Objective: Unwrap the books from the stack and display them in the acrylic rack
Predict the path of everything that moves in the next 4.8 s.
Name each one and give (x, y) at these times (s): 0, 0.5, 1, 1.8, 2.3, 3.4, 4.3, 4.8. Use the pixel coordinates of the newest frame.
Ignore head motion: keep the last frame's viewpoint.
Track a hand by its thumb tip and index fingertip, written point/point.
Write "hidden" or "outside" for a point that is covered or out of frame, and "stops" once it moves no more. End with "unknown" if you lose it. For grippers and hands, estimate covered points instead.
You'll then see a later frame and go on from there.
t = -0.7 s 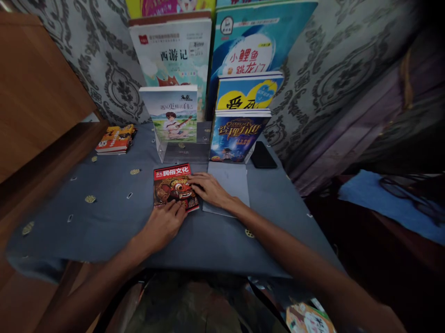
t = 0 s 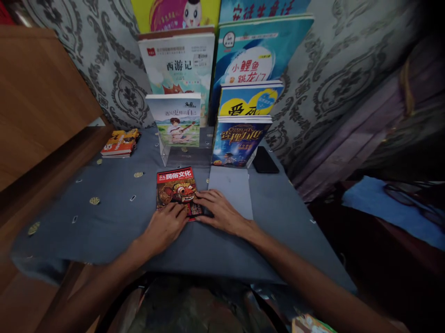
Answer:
plain grey book: (232, 192) (232, 192) (232, 192) (229, 194) (229, 195) (178, 197) (174, 195) (152, 180)
left hand: (187, 218)/(188, 213) (192, 181)/(193, 172) (193, 182)/(193, 174) (215, 195)/(219, 186) (220, 201)/(220, 187) (166, 195)/(169, 192) (165, 188)/(162, 185) (143, 176)/(137, 174)
right hand: (195, 218)/(191, 202) (194, 220)/(191, 202) (195, 220)/(191, 202) (237, 200)/(236, 191) (233, 201)/(230, 192) (190, 202)/(185, 194) (191, 195)/(187, 189) (187, 112)/(194, 82)

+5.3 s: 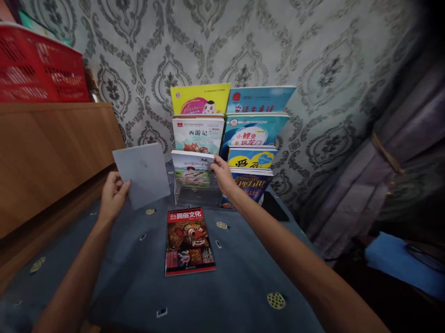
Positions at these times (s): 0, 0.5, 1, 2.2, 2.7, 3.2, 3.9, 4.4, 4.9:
plain grey book: (144, 176) (147, 124) (142, 123) (194, 134) (196, 137) (194, 142) (190, 148) (195, 145) hidden
left hand: (133, 180)/(126, 179) (140, 137)/(130, 138) (135, 132)/(127, 130) (180, 139)/(177, 143) unknown
right hand: (209, 166)/(206, 162) (209, 167)/(205, 163) (209, 168)/(204, 162) (210, 142)/(210, 154) (209, 140)/(211, 147) (204, 145)/(209, 151) (205, 145)/(206, 152) unknown

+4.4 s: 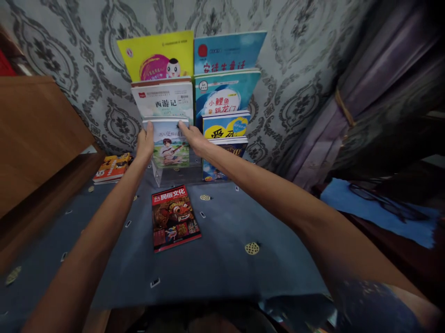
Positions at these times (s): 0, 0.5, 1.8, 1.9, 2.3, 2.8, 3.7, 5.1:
left hand: (150, 118)/(157, 126) (152, 127)/(150, 130) (149, 131)/(146, 137) (148, 131)/(146, 138) (148, 130)/(147, 140) (147, 132)/(149, 139) (158, 196)/(160, 195) unknown

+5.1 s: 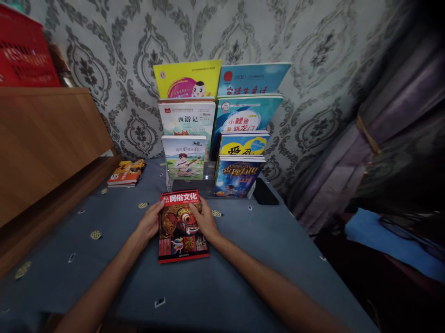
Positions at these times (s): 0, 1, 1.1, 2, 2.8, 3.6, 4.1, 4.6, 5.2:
red folk culture book with mask cover: (182, 225) (173, 210) (173, 211) (156, 202) (132, 114) (164, 109) (177, 123) (187, 133) (185, 133)
right hand: (190, 204)/(192, 195) (197, 181)/(203, 167) (196, 173)/(205, 157) (199, 150)/(197, 153) (202, 150)/(197, 153) (201, 149)/(197, 152) (212, 141)/(200, 148) (211, 119)/(199, 128) (204, 122)/(201, 134)

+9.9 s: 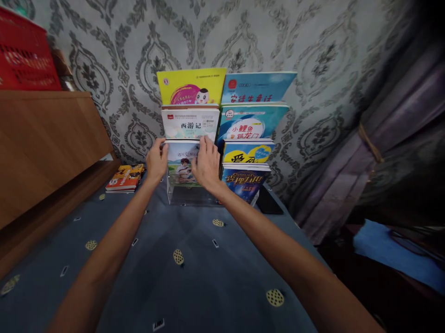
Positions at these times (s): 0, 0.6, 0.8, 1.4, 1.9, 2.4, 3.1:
left hand: (167, 144)/(167, 140) (167, 144)/(167, 138) (171, 148)/(172, 139) (170, 146)/(174, 138) (170, 146)/(174, 138) (169, 145)/(173, 138) (173, 165)/(171, 163)
right hand: (195, 158)/(199, 135) (197, 158)/(199, 136) (200, 156)/(197, 138) (204, 154)/(198, 138) (202, 178)/(203, 156) (202, 177)/(203, 157) (201, 177)/(204, 164)

